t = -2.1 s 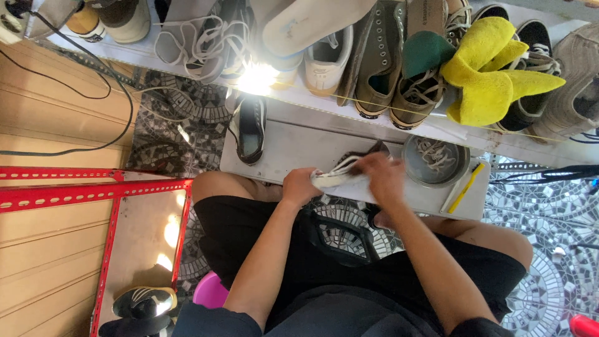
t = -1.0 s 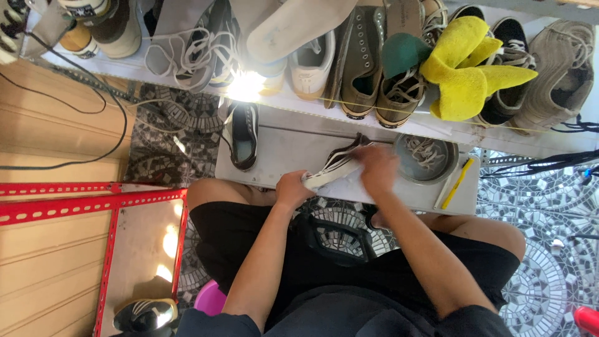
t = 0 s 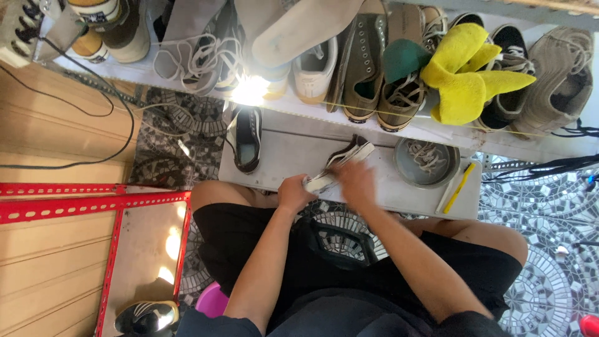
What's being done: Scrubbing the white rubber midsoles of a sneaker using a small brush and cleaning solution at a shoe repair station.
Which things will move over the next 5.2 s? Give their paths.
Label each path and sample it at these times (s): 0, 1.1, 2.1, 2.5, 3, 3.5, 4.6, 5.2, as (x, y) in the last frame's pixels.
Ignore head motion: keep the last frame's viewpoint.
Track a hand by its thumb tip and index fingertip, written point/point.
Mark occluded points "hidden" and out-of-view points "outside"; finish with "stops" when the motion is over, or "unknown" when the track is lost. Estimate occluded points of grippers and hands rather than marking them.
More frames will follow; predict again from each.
dark sneaker with white midsole: (339, 165) (335, 168) (350, 156) (341, 159) stops
small brown wooden brush: (333, 172) (356, 161) (382, 185) (386, 189) (382, 187) (382, 183) (402, 173) (445, 172)
yellow cloth: (463, 77) (463, 77) (463, 77) (463, 77) (476, 77) (460, 84) stops
left hand: (316, 194)/(310, 184) (318, 196)/(308, 183) (347, 178)/(335, 156) (419, 164)/(409, 145) (481, 92)/(464, 81) (534, 220)/(571, 190) (410, 235)/(411, 230) (340, 139)/(326, 140)
right hand: (341, 178)/(337, 165) (358, 168)/(366, 161) (384, 185)/(389, 185) (380, 186)/(384, 186) (382, 188)/(383, 188) (394, 185)/(391, 185) (400, 171)/(402, 174) (450, 168)/(450, 169)

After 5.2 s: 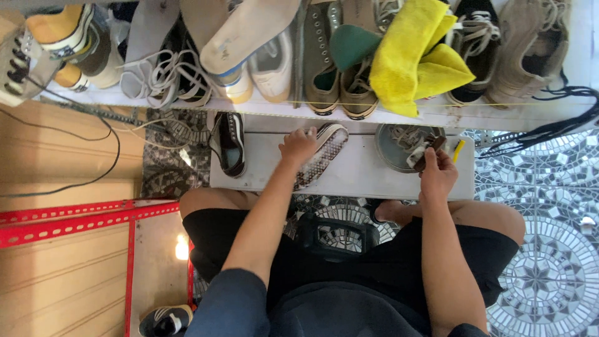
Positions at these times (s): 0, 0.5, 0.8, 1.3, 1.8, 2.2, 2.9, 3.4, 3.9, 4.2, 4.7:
dark sneaker with white midsole: (320, 155) (322, 159) (331, 162) (321, 161) (309, 165) (314, 168) (323, 168) (325, 172) (324, 175) (325, 176) (320, 172)
small brown wooden brush: (426, 154) (426, 148) (421, 146) (405, 149) (405, 149) (399, 149) (402, 151) (350, 162) stops
left hand: (316, 132)/(306, 135) (338, 139)/(326, 137) (331, 166)/(334, 156) (325, 174)/(325, 163) (305, 159)/(305, 157) (306, 162)/(308, 159) (309, 160)/(324, 157) (318, 168)/(333, 159) (317, 174)/(334, 168) (317, 175)/(337, 168) (311, 172)/(328, 164)
right hand: (429, 148)/(432, 150) (429, 144)/(430, 144) (420, 149)/(430, 139) (406, 156)/(410, 144) (407, 154)/(411, 143) (401, 155)/(402, 142) (397, 157)/(407, 145) (353, 164)/(352, 153) (358, 161)/(348, 150) (359, 164)/(345, 152) (359, 169)/(345, 153)

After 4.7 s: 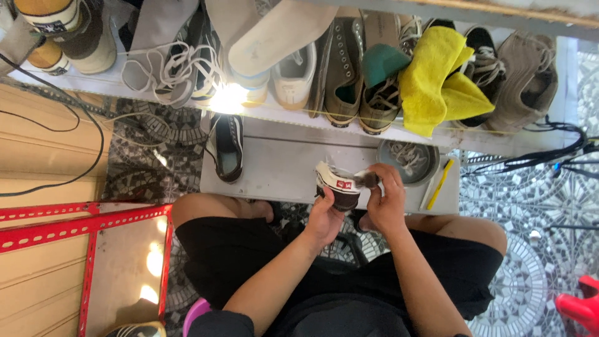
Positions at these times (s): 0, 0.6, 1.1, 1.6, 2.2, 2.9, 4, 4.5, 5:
dark sneaker with white midsole: (338, 186) (330, 187) (330, 188) (332, 187) (334, 190) (337, 207) (335, 205) (339, 202) (331, 203)
small brown wooden brush: (367, 179) (353, 184) (356, 185) (360, 184) (362, 185) (361, 196) (363, 196) (349, 220) (363, 195)
left hand: (327, 186)/(344, 178) (308, 180)/(328, 171) (308, 177)/(328, 170) (310, 177)/(329, 170) (313, 178)/(335, 174) (332, 183)/(325, 210) (329, 186)/(322, 209) (331, 184)/(324, 209) (327, 188)/(321, 207)
right hand: (379, 185)/(369, 170) (360, 186)/(356, 174) (359, 185)/(360, 175) (362, 185)/(364, 176) (365, 188)/(367, 177) (355, 199)/(361, 185) (355, 205)/(360, 192) (347, 222)/(350, 207) (360, 200)/(367, 188)

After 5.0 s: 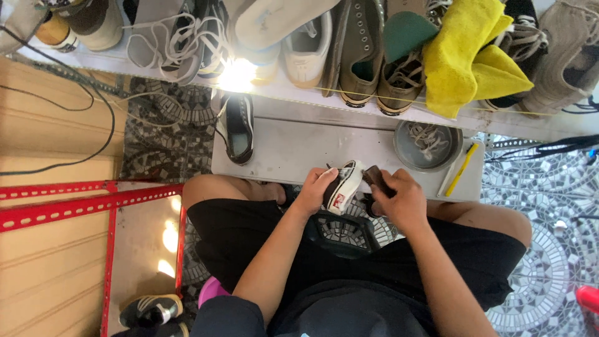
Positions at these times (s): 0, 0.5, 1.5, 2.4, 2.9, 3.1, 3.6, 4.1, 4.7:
dark sneaker with white midsole: (343, 188) (341, 193) (341, 192) (341, 187) (342, 182) (339, 178) (340, 180) (334, 173) (335, 179)
small brown wooden brush: (377, 181) (376, 169) (346, 209) (353, 199) (345, 211) (363, 184) (364, 179) (350, 183) (357, 188)
left hand: (339, 172)/(332, 191) (337, 175)/(326, 192) (335, 172)/(326, 188) (334, 167)/(331, 184) (328, 158)/(330, 175) (326, 157)/(327, 174) (324, 158)/(329, 174) (315, 157)/(319, 169) (317, 161)/(321, 175)
right hand: (374, 186)/(382, 174) (373, 175)/(382, 168) (370, 196)/(345, 193) (372, 192)/(353, 188) (371, 198)/(351, 195) (376, 187)/(362, 176) (371, 183)/(365, 171) (357, 187)/(352, 176) (358, 189)/(358, 178)

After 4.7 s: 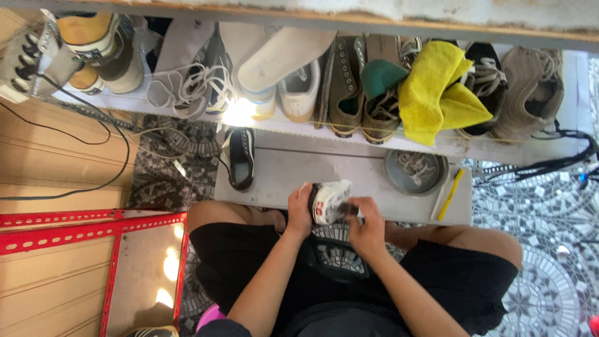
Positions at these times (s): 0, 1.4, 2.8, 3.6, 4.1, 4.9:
dark sneaker with white midsole: (328, 201) (310, 194) (305, 190) (306, 189) (305, 192) (315, 198)
small brown wooden brush: (347, 209) (342, 194) (332, 189) (351, 188) (318, 192) (314, 198)
left hand: (312, 185)/(315, 198) (285, 175)/(290, 183) (278, 180)/(287, 182) (275, 180)/(282, 180) (281, 180)/(296, 181) (294, 182)/(304, 189)
right hand: (349, 210)/(348, 200) (340, 194)/(347, 192) (332, 192)/(339, 186) (346, 188)/(352, 188) (314, 192)/(321, 190) (313, 196)/(317, 186)

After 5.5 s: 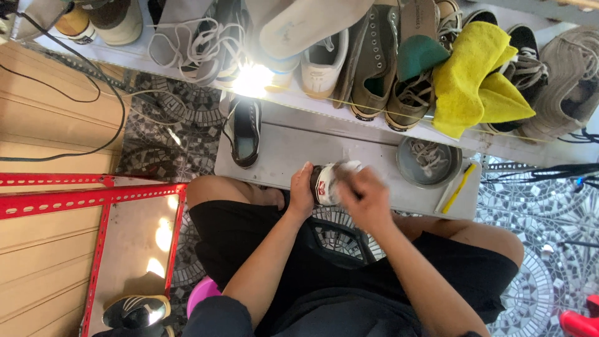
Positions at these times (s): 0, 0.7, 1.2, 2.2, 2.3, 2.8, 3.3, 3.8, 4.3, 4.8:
dark sneaker with white midsole: (330, 183) (351, 197) (345, 203) (340, 165) (338, 164) (336, 166) (343, 186) (349, 176) (338, 167) (333, 168)
small brown wooden brush: (345, 182) (385, 188) (399, 189) (412, 187) (410, 187) (411, 188) (412, 184) (413, 185) (403, 184) (389, 191)
left hand: (312, 164)/(320, 176) (318, 169)/(344, 194) (331, 208)/(329, 208) (322, 184)/(315, 175) (328, 184)/(321, 171) (330, 177)/(326, 175) (330, 182)/(329, 190) (336, 177)/(341, 178) (334, 177)/(338, 167) (326, 174)/(330, 167)
right hand: (338, 186)/(345, 180) (388, 187)/(391, 186) (401, 188)/(402, 185) (414, 182)/(415, 180) (412, 182)/(413, 180) (412, 183)/(413, 180) (415, 179)/(414, 176) (422, 183)/(414, 183) (404, 183)/(404, 181) (385, 196)/(395, 190)

